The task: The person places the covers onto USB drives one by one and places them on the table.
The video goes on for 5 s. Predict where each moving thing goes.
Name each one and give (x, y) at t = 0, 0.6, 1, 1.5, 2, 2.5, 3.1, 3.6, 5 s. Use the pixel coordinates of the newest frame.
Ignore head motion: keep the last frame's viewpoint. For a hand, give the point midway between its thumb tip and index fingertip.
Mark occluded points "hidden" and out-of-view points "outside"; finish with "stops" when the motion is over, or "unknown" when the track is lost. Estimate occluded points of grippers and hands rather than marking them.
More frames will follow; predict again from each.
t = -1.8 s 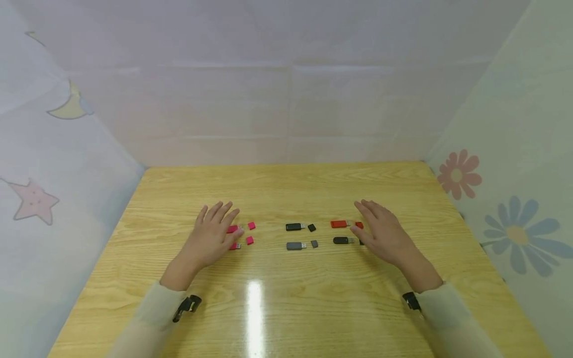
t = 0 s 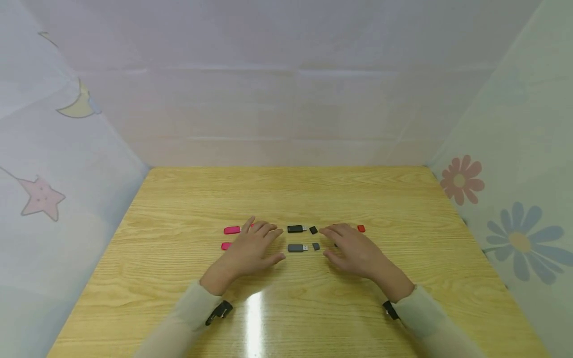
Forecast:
left hand: (289, 244) (298, 249) (302, 249) (303, 251) (302, 250) (299, 251) (300, 248) (301, 247) (305, 248)
right hand: (328, 244) (322, 249) (321, 249) (320, 250) (322, 249) (322, 246) (317, 246) stops

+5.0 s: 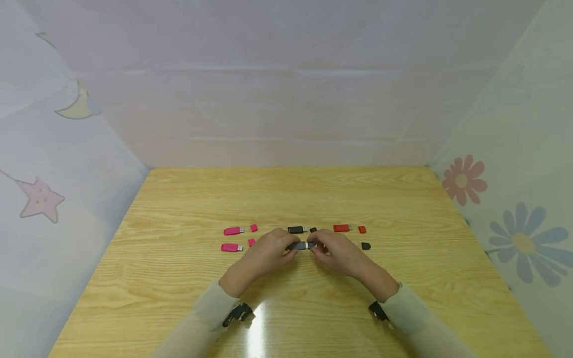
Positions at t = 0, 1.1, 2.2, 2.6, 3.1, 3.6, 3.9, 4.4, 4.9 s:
right hand: (316, 249) (315, 249) (315, 250) (315, 250) (315, 251) (315, 252) (316, 253) (315, 253) (321, 237)

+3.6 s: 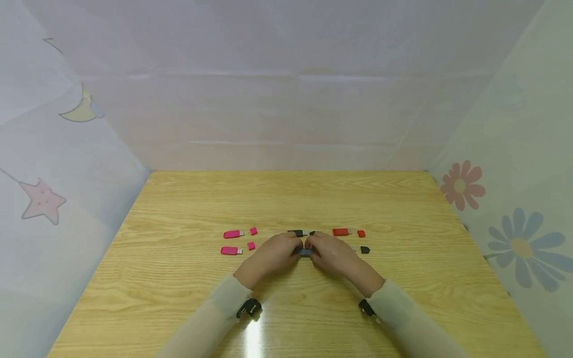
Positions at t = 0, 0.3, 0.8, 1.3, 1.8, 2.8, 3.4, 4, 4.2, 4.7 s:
left hand: (306, 254) (305, 255) (304, 255) (303, 243) (303, 234) (303, 236) (303, 235) (299, 234) stops
right hand: (315, 255) (315, 256) (315, 256) (320, 240) stops

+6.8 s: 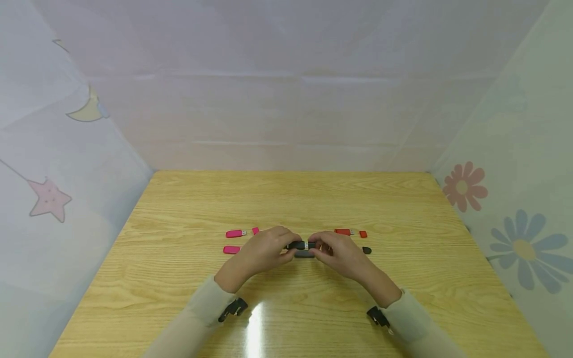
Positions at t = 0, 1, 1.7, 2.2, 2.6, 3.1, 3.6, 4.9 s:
black rectangular USB drive: (299, 245) (302, 245) (302, 246) (302, 246) (304, 245) (303, 243) (303, 233) (301, 229)
black square USB cap: (312, 245) (312, 245) (312, 245) (312, 245) (313, 244) (312, 242) (314, 233) (310, 228)
left hand: (304, 248) (307, 248) (308, 249) (309, 250) (310, 250) (311, 248) (307, 236) (305, 230)
right hand: (315, 249) (315, 250) (315, 249) (315, 249) (315, 249) (315, 247) (316, 237) (313, 231)

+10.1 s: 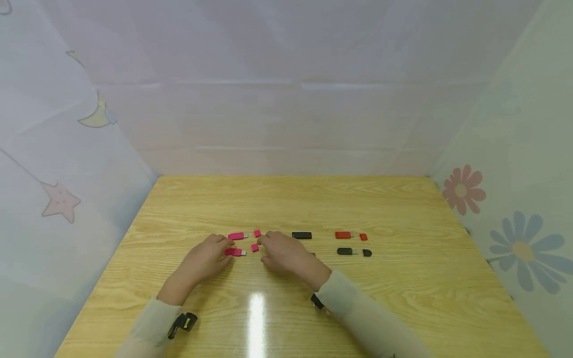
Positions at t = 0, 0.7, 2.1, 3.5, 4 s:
pink USB drive: (235, 253) (235, 253) (237, 252) (265, 249) (281, 248)
pink USB cap: (255, 248) (255, 248) (253, 247) (294, 244) (308, 246)
left hand: (237, 255) (238, 255) (240, 256) (272, 253) (286, 253)
right hand: (265, 253) (262, 255) (260, 251) (299, 248) (312, 250)

